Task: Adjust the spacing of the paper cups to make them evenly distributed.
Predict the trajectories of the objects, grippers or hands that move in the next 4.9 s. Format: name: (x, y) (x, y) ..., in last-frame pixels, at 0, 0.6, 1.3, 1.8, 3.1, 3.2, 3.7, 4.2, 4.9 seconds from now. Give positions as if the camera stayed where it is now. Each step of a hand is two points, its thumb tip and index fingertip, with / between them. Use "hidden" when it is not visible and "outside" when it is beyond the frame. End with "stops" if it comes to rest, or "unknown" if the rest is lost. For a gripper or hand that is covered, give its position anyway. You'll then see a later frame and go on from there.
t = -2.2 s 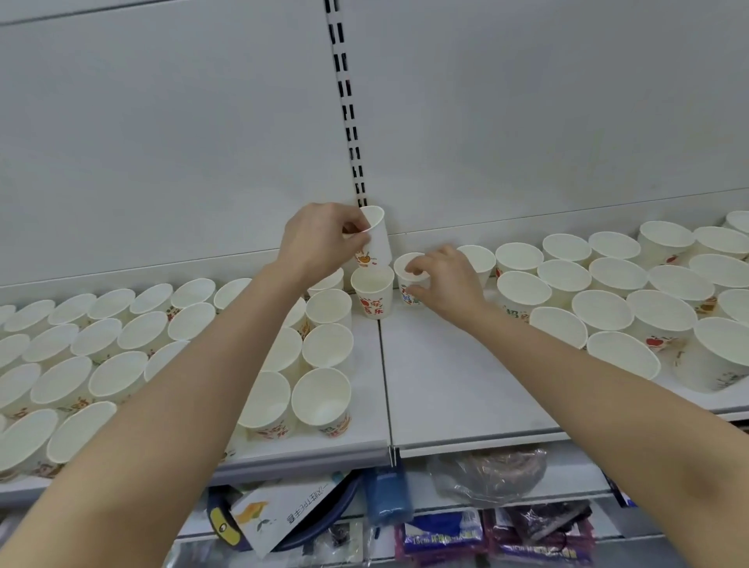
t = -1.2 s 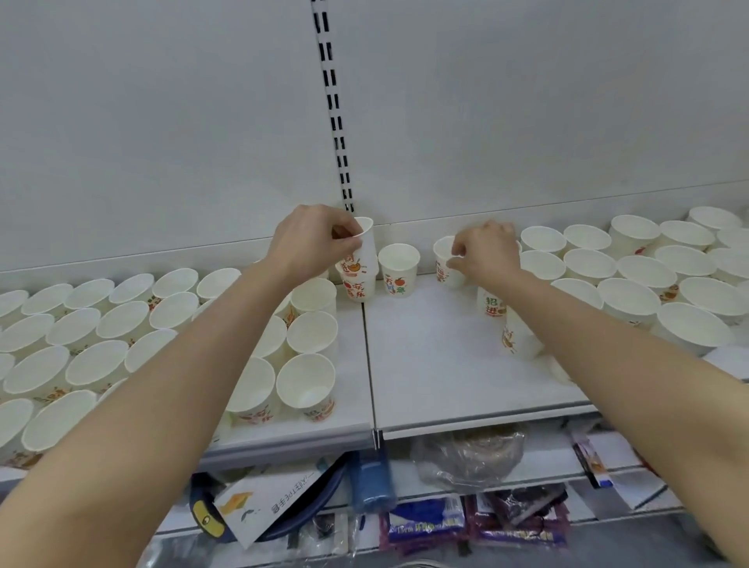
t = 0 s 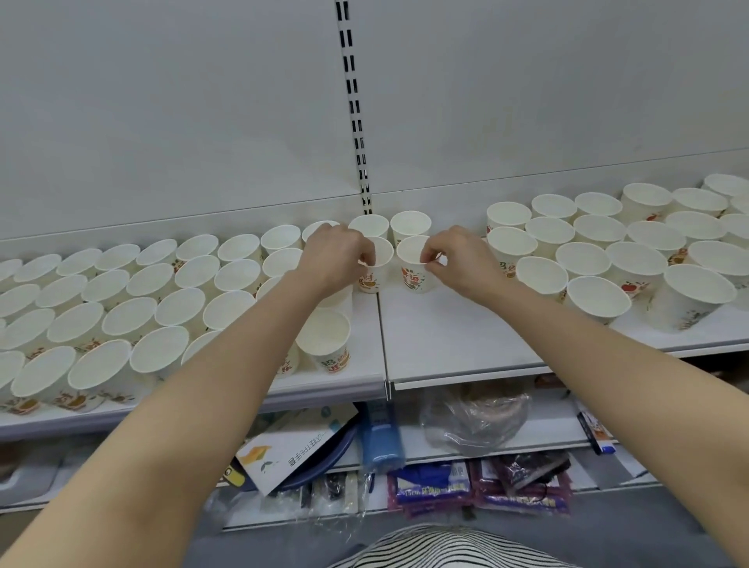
white printed paper cup: (541, 281) (541, 281) (542, 289) (473, 300) (380, 302) stops
white printed paper cup: (597, 302) (597, 302) (589, 310) (571, 307) (428, 298) stops
white printed paper cup: (508, 217) (508, 217) (508, 217) (508, 217) (508, 217) (508, 217) (508, 217) (506, 218) (467, 233)
white printed paper cup: (554, 208) (554, 208) (554, 208) (554, 208) (554, 208) (554, 208) (554, 208) (548, 210) (537, 211)
left hand: (363, 262)/(371, 257) (384, 266)/(385, 252) (528, 289)/(539, 278) (469, 296)/(471, 288) (425, 265)/(425, 256) (449, 254)/(449, 249) (519, 230)/(524, 230) (489, 223)/(492, 223) (460, 223)/(481, 211)
right hand: (430, 263)/(425, 262) (428, 262)/(421, 253) (594, 311)/(605, 298) (575, 319)/(579, 321) (482, 279)/(481, 271) (517, 266)/(513, 259) (567, 227)/(564, 229) (576, 209)/(555, 211) (559, 214)/(544, 214)

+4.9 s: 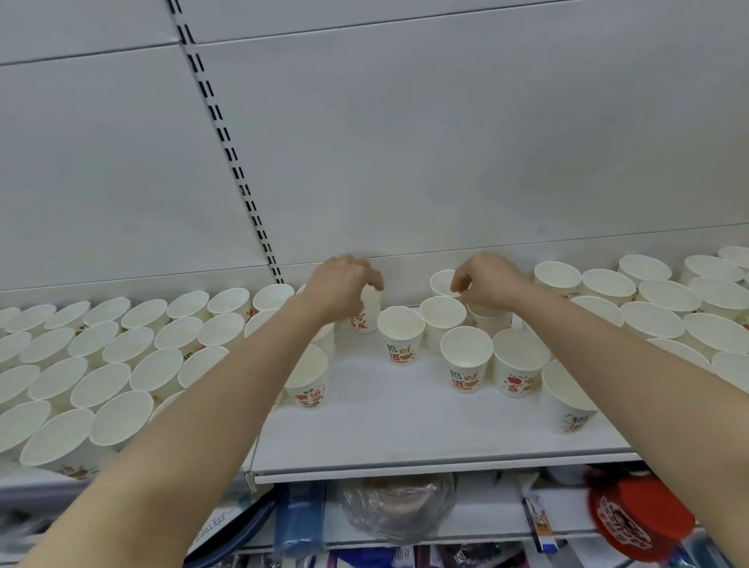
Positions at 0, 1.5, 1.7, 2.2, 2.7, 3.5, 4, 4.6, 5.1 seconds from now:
white printed paper cup: (401, 334) (372, 352) (373, 351) (370, 338) (362, 335) (359, 337) (354, 328) stops
white printed paper cup: (446, 286) (398, 299) (395, 301) (401, 292) stops
white printed paper cup: (442, 319) (442, 319) (442, 319) (413, 347) (401, 335) (398, 334) (402, 325) stops
white printed paper cup: (467, 357) (467, 357) (467, 357) (467, 357) (467, 357) (467, 357) (471, 377) (424, 391) (272, 492)
white printed paper cup: (569, 398) (569, 398) (569, 398) (569, 398) (569, 398) (569, 398) (573, 403) (556, 396) (377, 411)
left hand: (357, 299)/(381, 286) (387, 357)/(398, 329) (382, 359)/(385, 333) (367, 341)/(368, 339) (348, 332)/(353, 335) (357, 336)/(351, 337) (485, 402)/(467, 349) (416, 384)/(403, 396) (266, 469)/(258, 482)
right hand: (465, 291)/(453, 290) (400, 301)/(398, 301) (397, 293)/(398, 289) (422, 351)/(416, 348) (420, 334)/(412, 337) (404, 334)/(401, 326) (554, 365)/(562, 350) (561, 410)/(576, 409) (375, 406)/(394, 405)

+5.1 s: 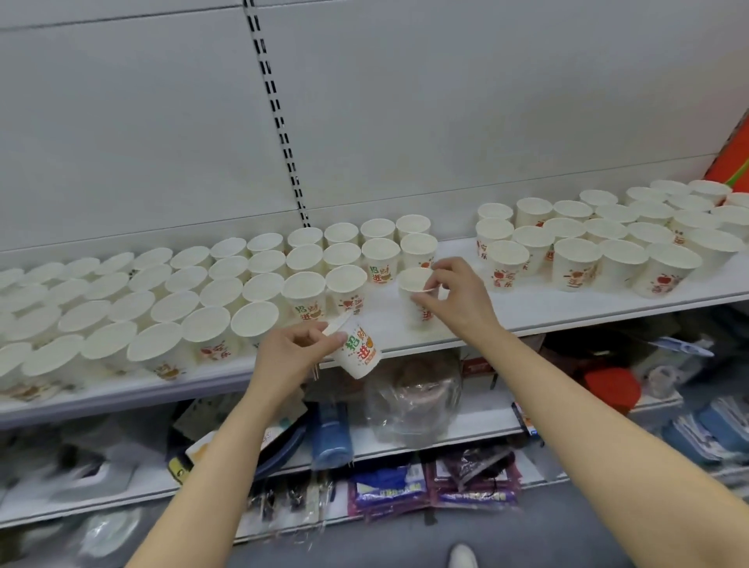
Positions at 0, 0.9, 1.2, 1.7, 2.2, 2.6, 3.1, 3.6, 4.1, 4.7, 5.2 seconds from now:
white printed paper cup: (353, 345) (391, 327) (440, 296) (431, 277) stops
white printed paper cup: (506, 265) (506, 265) (506, 265) (506, 265) (506, 265) (504, 265) (513, 279) (370, 333) (322, 327) (310, 324) (308, 325)
white printed paper cup: (417, 296) (379, 277) (383, 283) (395, 281) stops
white printed paper cup: (575, 263) (575, 263) (575, 263) (575, 263) (575, 263) (575, 263) (575, 263) (457, 313) (362, 321) (349, 322) (348, 320)
left hand: (345, 334)/(335, 349) (386, 322)/(376, 328) (398, 289)/(388, 265) (386, 288)/(387, 283) (449, 267)/(443, 244) (505, 276)/(494, 254) (514, 277)/(505, 275) (369, 331)/(361, 332) (325, 330)/(316, 328) (304, 328)/(303, 323) (305, 333)/(305, 325)
right hand: (413, 296)/(427, 295) (384, 344)/(388, 285) (428, 296)/(447, 261) (422, 288)/(439, 256) (469, 295)/(494, 267) (582, 277)/(600, 253) (584, 268)/(583, 263) (464, 314)/(463, 310) (369, 321)/(367, 319) (351, 320)/(350, 318) (352, 324)/(350, 318)

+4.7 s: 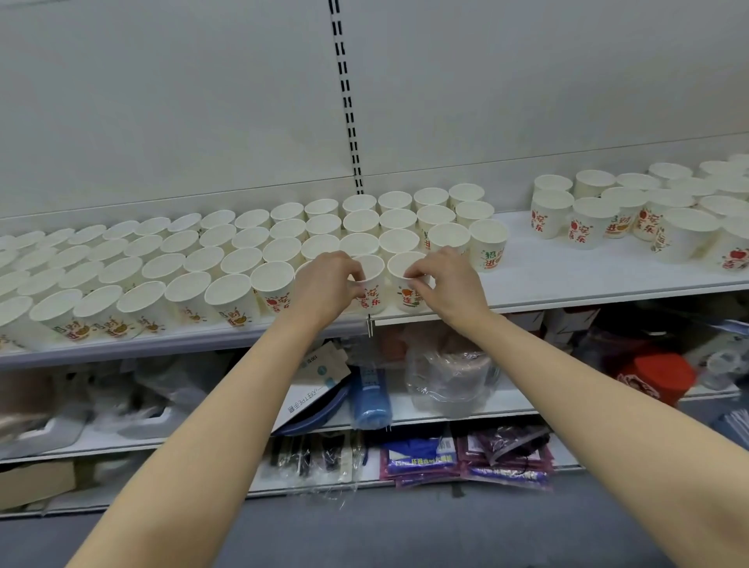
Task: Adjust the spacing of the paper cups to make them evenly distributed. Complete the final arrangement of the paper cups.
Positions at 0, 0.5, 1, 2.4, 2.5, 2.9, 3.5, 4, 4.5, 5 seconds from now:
white printed paper cup: (686, 235) (686, 235) (686, 235) (670, 235) (668, 236) (662, 239) (540, 245) (437, 321) (449, 325) (519, 291)
white printed paper cup: (733, 246) (733, 246) (733, 246) (733, 246) (733, 246) (721, 247) (615, 252) (481, 273) (474, 265) (474, 265)
left hand: (363, 285)/(362, 281) (364, 290)/(364, 283) (426, 248)/(423, 233) (705, 242)/(688, 221) (702, 243)/(690, 233) (669, 225)/(659, 231) (538, 226)/(530, 241) (420, 307)/(429, 305) (432, 310)/(438, 317) (505, 266)/(494, 268)
right hand: (409, 279)/(408, 277) (409, 283)/(408, 278) (482, 265)/(490, 245) outside outside (747, 250)/outside (626, 254)/(638, 252) (475, 277)/(488, 274) (481, 266)/(488, 243) (524, 283)/(515, 266)

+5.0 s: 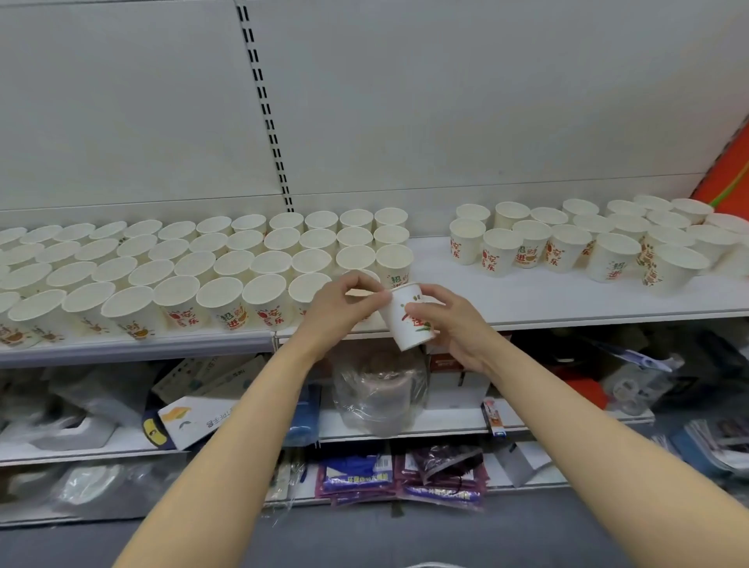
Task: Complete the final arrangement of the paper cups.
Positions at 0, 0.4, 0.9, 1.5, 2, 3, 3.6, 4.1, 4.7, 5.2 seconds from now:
white printed paper cup: (308, 294) (308, 294) (308, 294) (308, 294) (308, 294) outside outside outside (412, 437) (321, 328)
white printed paper cup: (407, 316) (411, 301) (397, 294) stops
left hand: (387, 292)/(381, 294) (365, 305)/(358, 284) (366, 302)/(361, 289) (274, 373)/(253, 378) (333, 367)/(313, 338) outside outside outside (409, 456)/(390, 444) (324, 336)/(314, 325)
right hand: (406, 309)/(406, 292) (403, 308)/(423, 273) (384, 309)/(413, 270) (451, 319)/(453, 311) (454, 327)/(454, 315) (455, 547)/(460, 531) outside outside (532, 473)/(533, 451) (459, 366)/(460, 346)

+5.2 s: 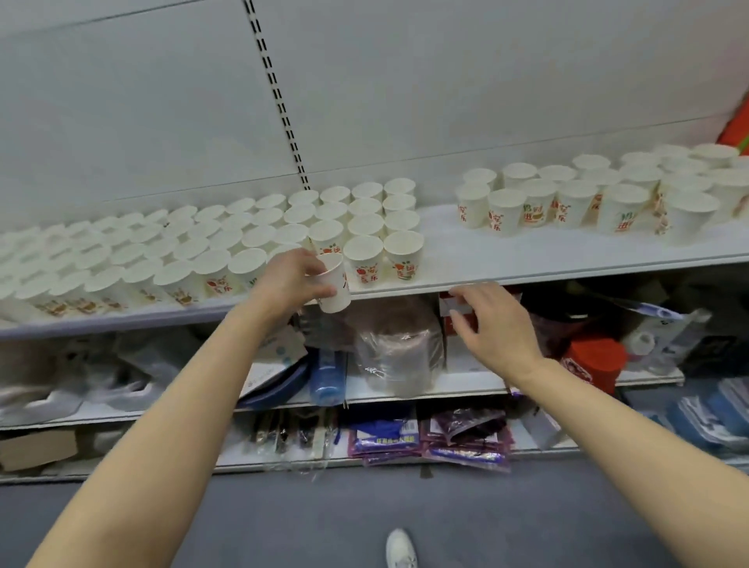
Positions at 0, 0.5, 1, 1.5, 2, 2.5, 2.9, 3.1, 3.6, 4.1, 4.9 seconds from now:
white printed paper cup: (331, 282) (324, 261) (325, 257) (327, 257) (331, 264) hidden hidden hidden hidden hidden hidden
white printed paper cup: (472, 204) (472, 204) (472, 204) (472, 204) (472, 204) (474, 203) (452, 207) (439, 205) (440, 192) (440, 178) hidden
white printed paper cup: (506, 211) (506, 211) (506, 211) (506, 211) (506, 211) (506, 211) (505, 210) (493, 214) (472, 206) (438, 209) (433, 212)
left hand: (335, 290)/(326, 282) (321, 282)/(324, 271) (333, 267)/(327, 262) (332, 268)/(326, 259) (396, 223)/(393, 213) (466, 202)/(469, 190) (451, 202)/(448, 201) (439, 196)/(438, 197) (446, 199)/(456, 177) (433, 208)/(433, 203) (465, 192)/(463, 184)
right hand: (456, 310)/(457, 293) (400, 262)/(397, 242) (400, 265)/(397, 246) (404, 261)/(402, 251) (431, 235)/(435, 224) (520, 222)/(521, 208) (514, 220)/(514, 215) (503, 221)/(503, 217) (480, 213)/(480, 207) (489, 187)/(481, 174) (495, 191)/(495, 181)

